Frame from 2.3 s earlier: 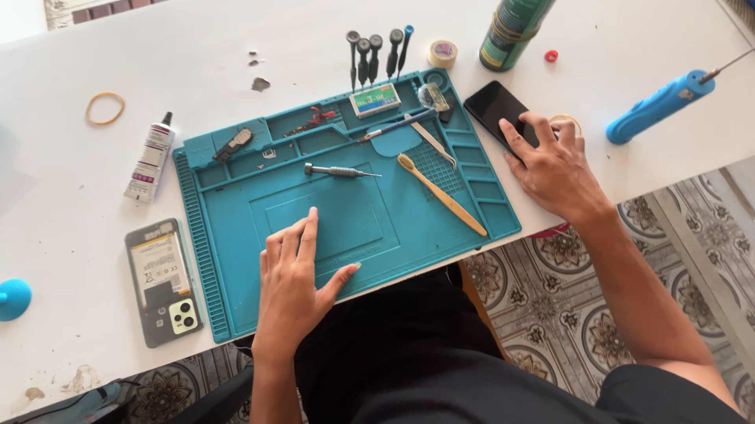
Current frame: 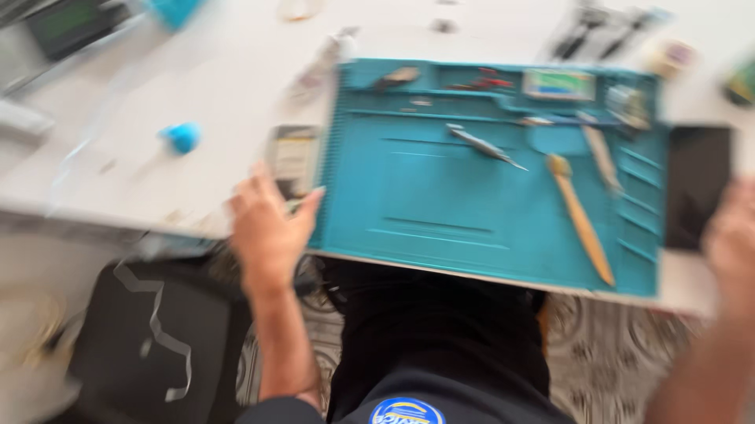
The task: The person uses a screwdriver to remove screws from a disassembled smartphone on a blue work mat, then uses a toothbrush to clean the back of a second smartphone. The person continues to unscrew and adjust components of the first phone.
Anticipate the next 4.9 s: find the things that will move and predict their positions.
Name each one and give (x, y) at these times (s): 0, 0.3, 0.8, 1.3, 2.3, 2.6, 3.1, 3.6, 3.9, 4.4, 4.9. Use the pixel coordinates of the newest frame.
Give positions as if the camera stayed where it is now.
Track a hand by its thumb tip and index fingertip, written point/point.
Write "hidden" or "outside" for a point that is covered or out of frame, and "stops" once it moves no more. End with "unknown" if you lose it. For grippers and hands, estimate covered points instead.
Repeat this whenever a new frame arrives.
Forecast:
opened smartphone with exposed battery: (294, 168) (290, 174) (290, 171) (347, 161) (426, 183) (435, 190) (442, 191) (442, 191) (434, 200) (428, 195) (402, 202)
translucent gray phone back cover: (294, 168) (289, 174) (291, 171) (349, 161) (432, 181) (613, 148) (691, 179) (696, 186) stops
left hand: (319, 195)/(254, 167) (305, 196)/(246, 175) (320, 188)/(271, 173) (370, 202)/(344, 147) (369, 181)/(435, 155) (387, 178)/(428, 150) (391, 182)/(416, 151) (375, 179)/(425, 153) (378, 186)/(439, 161) (370, 187)/(427, 157) (340, 197)/(402, 157)

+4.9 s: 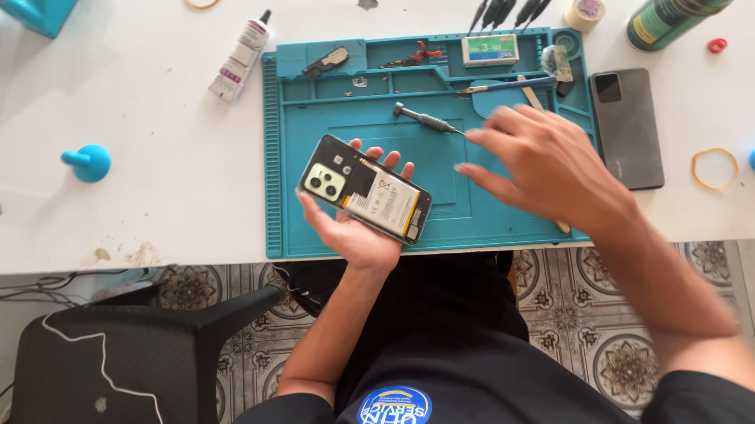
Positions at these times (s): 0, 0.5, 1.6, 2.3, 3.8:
opened smartphone with exposed battery: (367, 190) (355, 187) (340, 198) stops
gray precision screwdriver: (432, 121) (447, 97) (456, 163) (448, 169) (444, 167)
left hand: (295, 197)/(352, 144) (289, 199)/(336, 140) (345, 196)/(317, 154) (352, 197)/(332, 154) (354, 199)/(335, 157)
right hand: (464, 168)/(476, 135) (432, 120)/(443, 105) (428, 179)/(429, 173) (419, 187)/(440, 176) (422, 174)/(454, 171)

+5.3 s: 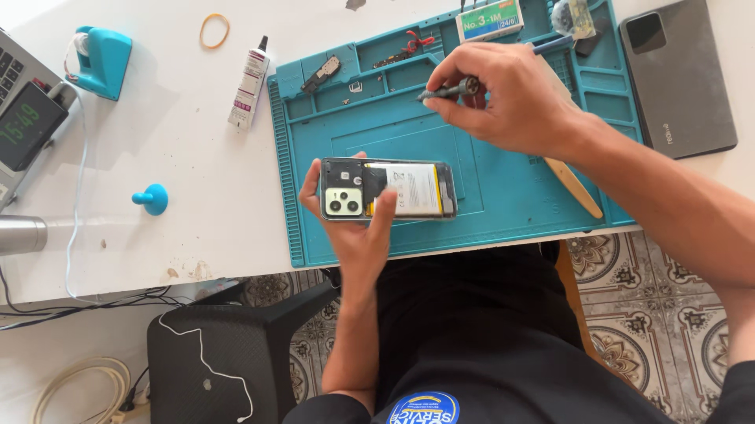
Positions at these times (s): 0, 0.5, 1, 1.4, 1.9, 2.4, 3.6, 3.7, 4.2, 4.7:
opened smartphone with exposed battery: (388, 190) (386, 205) (394, 196) (392, 197) (386, 184) (394, 183) stops
gray precision screwdriver: (448, 92) (441, 107) (437, 107) (434, 111) (439, 107) (444, 117) (464, 114) (458, 130) (449, 138) (458, 150)
left hand: (389, 192)/(321, 160) (381, 207)/(323, 163) (377, 186)/(330, 175) (391, 197)/(331, 164) (429, 222)/(393, 145) (451, 156)/(450, 117) (437, 127)/(438, 122) (437, 126)/(439, 120) (434, 160)/(439, 130) (460, 174)/(466, 149)
right hand: (430, 107)/(437, 90) (425, 104)/(437, 98) (431, 99)/(422, 72) (425, 113)/(426, 91) (430, 102)/(435, 76) (429, 104)/(442, 75) (463, 86)/(477, 69) (454, 110)/(466, 87) (441, 136)/(451, 110) (462, 150)/(475, 138)

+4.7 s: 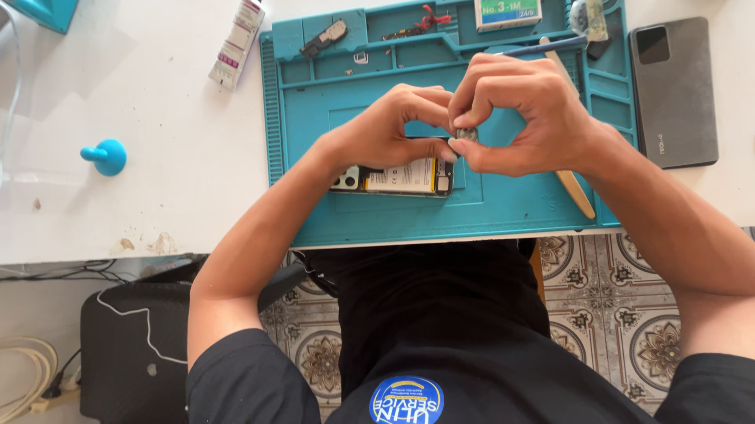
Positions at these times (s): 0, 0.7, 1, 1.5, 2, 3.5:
gray precision screwdriver: (461, 139) (460, 142) (468, 138) (477, 132) (470, 135) (479, 103)
left hand: (456, 164)/(465, 140) (455, 184)/(453, 143) (455, 178)/(450, 132) (466, 169)/(442, 139) (457, 175)/(450, 138) (448, 107)/(447, 90)
right hand: (464, 140)/(481, 128) (459, 143)/(479, 130) (466, 140)/(484, 129) (477, 130)/(496, 118) (467, 134)/(484, 122) (472, 79)/(491, 67)

